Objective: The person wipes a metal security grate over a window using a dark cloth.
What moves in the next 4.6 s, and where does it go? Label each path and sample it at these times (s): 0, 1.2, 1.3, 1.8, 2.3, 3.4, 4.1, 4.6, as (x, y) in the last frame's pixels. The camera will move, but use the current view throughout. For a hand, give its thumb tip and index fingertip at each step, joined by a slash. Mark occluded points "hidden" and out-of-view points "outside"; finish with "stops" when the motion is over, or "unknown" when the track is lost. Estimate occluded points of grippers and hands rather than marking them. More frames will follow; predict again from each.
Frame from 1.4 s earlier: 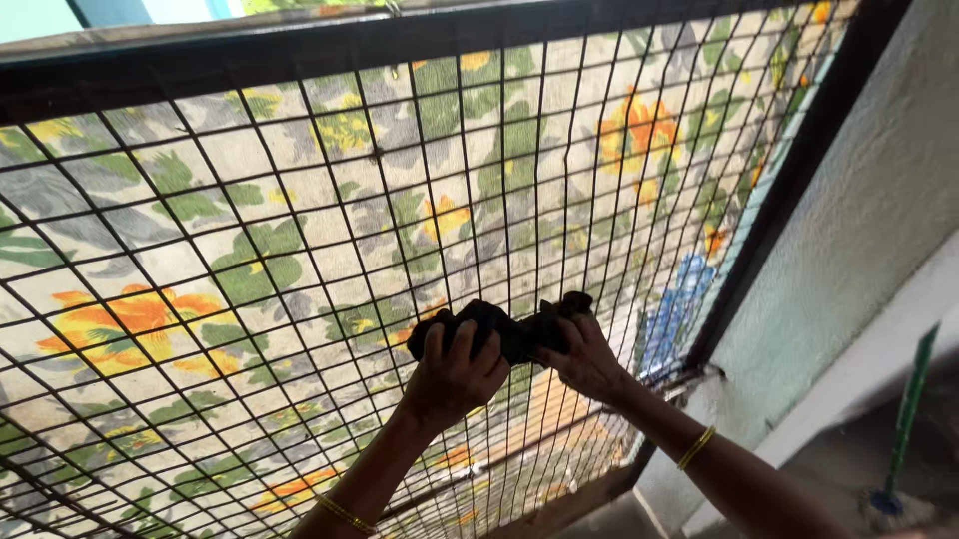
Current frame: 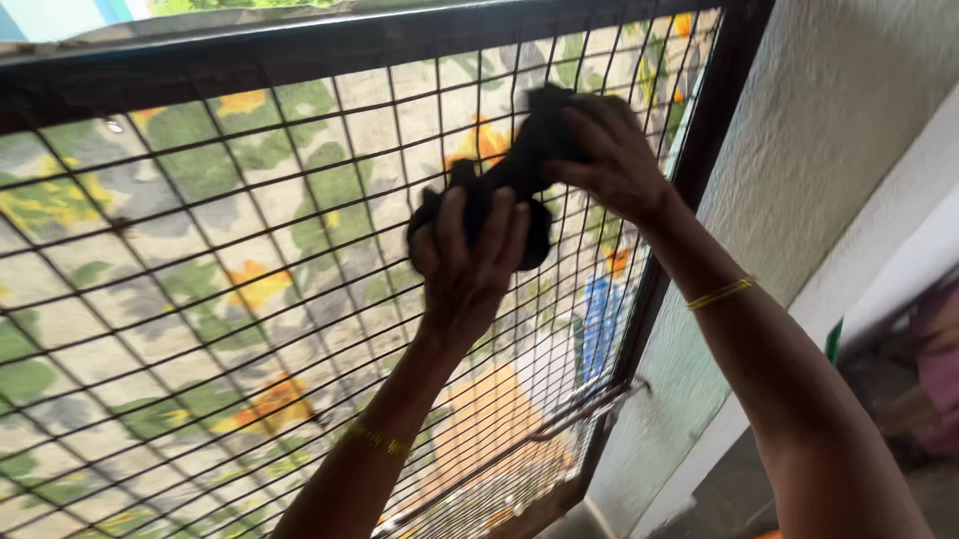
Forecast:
dark cloth: (506, 183) (543, 188) (536, 242) (516, 299) (481, 320) (7, 498) (502, 272) (263, 259)
left hand: (500, 242)/(519, 204) (546, 205)/(550, 184) (536, 258)/(535, 241) (518, 318)/(520, 303) (474, 350)/(466, 326) outside (499, 298)/(506, 279) (209, 301)/(207, 278)
right hand: (551, 169)/(541, 169) (596, 226)/(591, 193) (571, 274)/(568, 236) (532, 321)/(550, 280) (492, 329)/(502, 297) outside (512, 258)/(515, 244) (320, 255)/(306, 235)

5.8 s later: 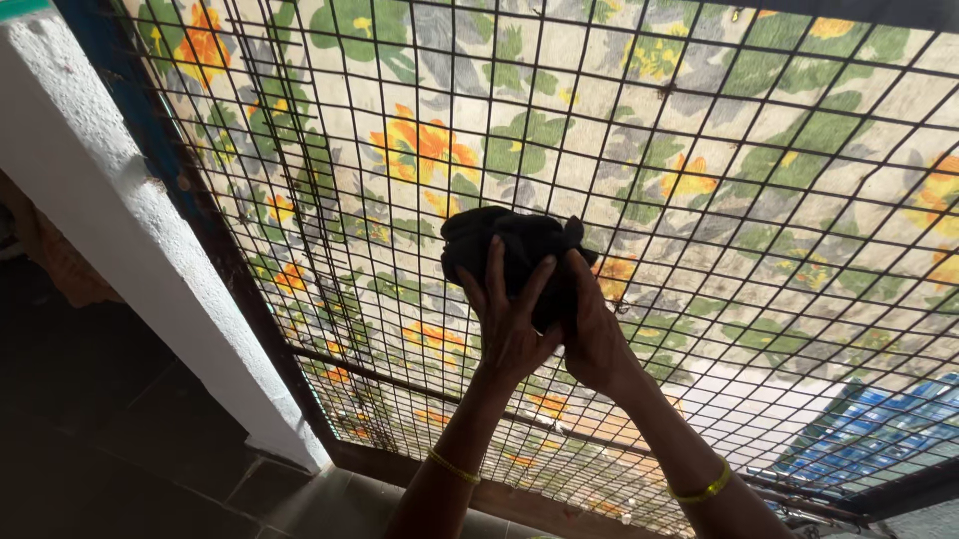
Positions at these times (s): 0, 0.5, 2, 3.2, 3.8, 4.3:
dark cloth: (517, 262) (517, 131) (504, 208) (717, 162) (836, 240) (735, 409)
left hand: (568, 318)/(549, 260) (528, 169)/(521, 122) (463, 246)/(466, 225) (611, 251)/(633, 223) (751, 285)/(782, 276) (691, 436)/(713, 431)
right hand: (559, 316)/(566, 268) (533, 199)/(531, 126) (504, 229)/(487, 194) (730, 205)/(730, 173) (859, 261)/(874, 247) (764, 429)/(757, 407)

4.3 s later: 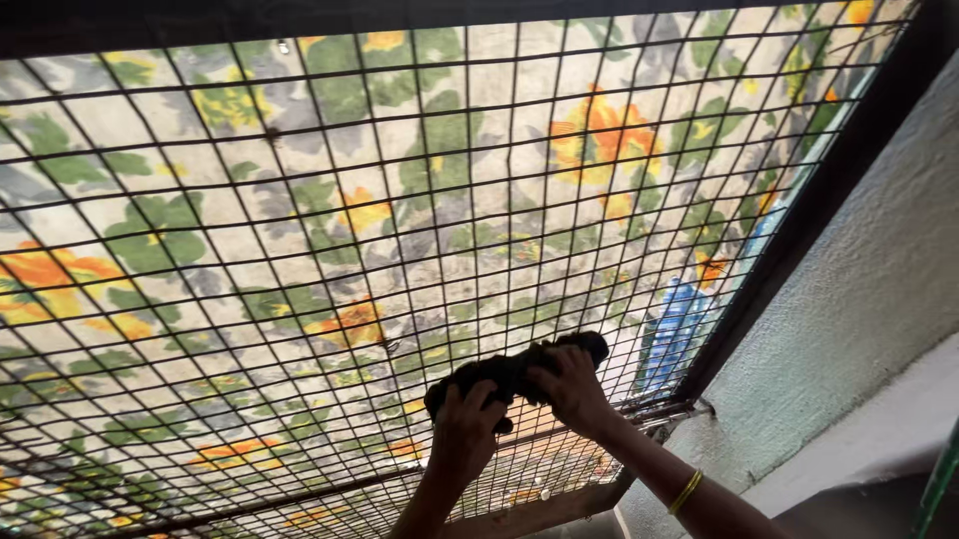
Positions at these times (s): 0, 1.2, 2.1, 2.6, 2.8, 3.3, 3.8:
dark cloth: (514, 377) (574, 279) (762, 24) (675, 185) (664, 174) (434, 146) (14, 213)
left hand: (489, 421)/(503, 407) (581, 300)/(577, 300) (680, 29)/(670, 30) (673, 236)/(677, 222) (656, 222)/(657, 215) (388, 186)/(385, 174) outside
right hand: (542, 381)/(528, 366) (596, 311)/(607, 295) (776, 51)/outside (708, 227)/(735, 203) (685, 202)/(720, 173) (469, 171)/(469, 144) (76, 251)/outside

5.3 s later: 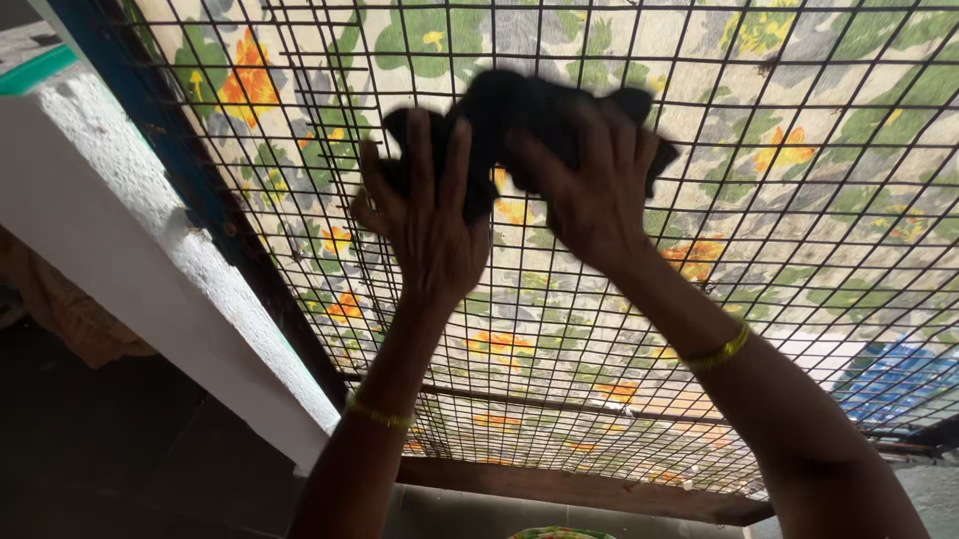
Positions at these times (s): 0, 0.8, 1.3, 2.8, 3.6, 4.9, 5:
dark cloth: (512, 135) (548, 152) (520, 244) (243, 92) (385, 121) (577, 92) (570, 164)
left hand: (486, 199)/(457, 136) (545, 226)/(558, 177) (504, 276)/(531, 247) (227, 164)/(183, 97) (340, 176)/(348, 118) (528, 120)/(558, 57) (541, 179)/(556, 138)
right hand: (528, 175)/(512, 149) (559, 179)/(561, 132) (544, 262)/(536, 223) (267, 127)/(214, 80) (398, 143)/(370, 105) (586, 124)/(585, 71) (584, 185)/(578, 161)

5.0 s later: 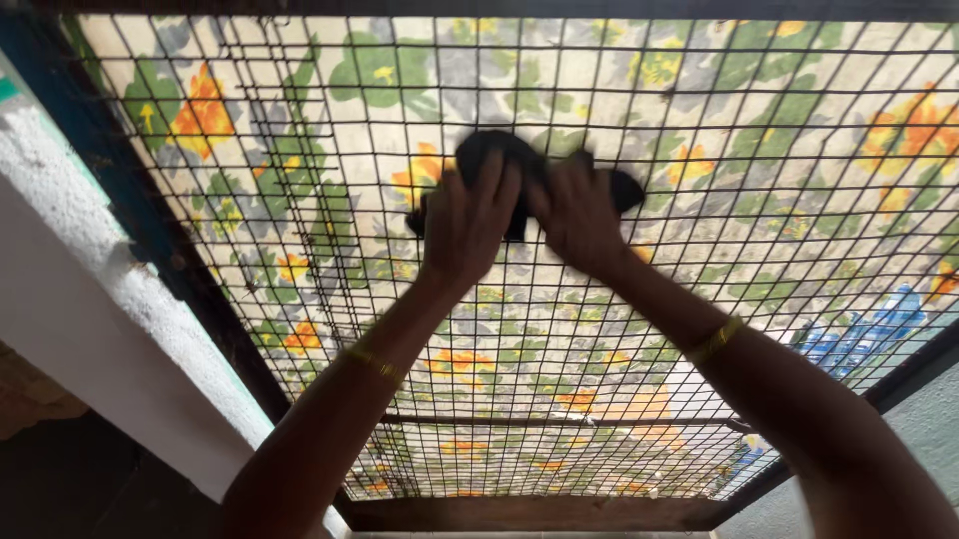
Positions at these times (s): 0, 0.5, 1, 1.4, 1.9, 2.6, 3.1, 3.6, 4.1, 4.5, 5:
dark cloth: (524, 183) (590, 106) (613, 166) (634, 108) (627, 117) (603, 188) (591, 269) (493, 161) (478, 259) (480, 310) (520, 173)
left hand: (497, 199)/(510, 158) (560, 132)/(579, 85) (579, 186)/(600, 160) (600, 113)/(616, 95) (608, 110)/(618, 85) (597, 186)/(593, 186) (574, 273)/(572, 268) (472, 172)/(469, 170) (463, 269)/(466, 261) (465, 321)/(468, 319) (487, 202)/(488, 183)
right hand: (538, 203)/(531, 179) (607, 132)/(604, 91) (634, 193)/(632, 188) (660, 139)/(663, 96) (652, 150)/(664, 107) (631, 218)/(636, 181) (617, 280)/(606, 270) (530, 170)/(511, 140) (512, 287)/(493, 261) (514, 334)/(495, 312) (563, 196)/(552, 170)

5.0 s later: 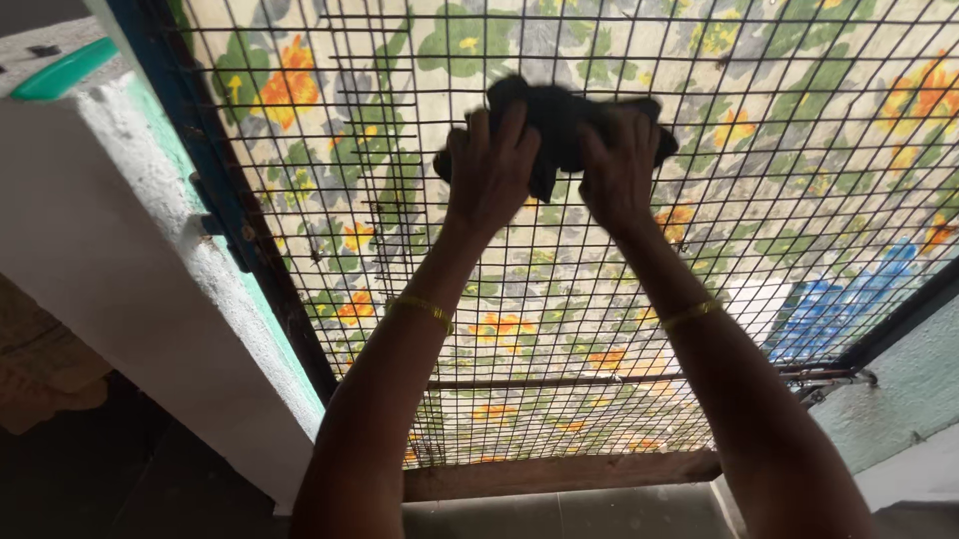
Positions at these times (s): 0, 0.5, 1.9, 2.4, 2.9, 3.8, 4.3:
dark cloth: (551, 132) (526, 274) (726, 100) (859, 190) (829, 211) (529, 50) (462, 146)
left hand: (522, 158)/(525, 141) (503, 284)/(507, 281) (695, 116)/(704, 101) (889, 195)/(891, 186) (859, 219)/(846, 219) (490, 63)/(489, 56) (437, 162)/(434, 159)
right hand: (588, 154)/(581, 128) (556, 296)/(541, 275) (758, 121)/(756, 99) (899, 200)/(917, 189) (848, 226)/(875, 216) (542, 88)/(524, 40) (469, 160)/(458, 137)

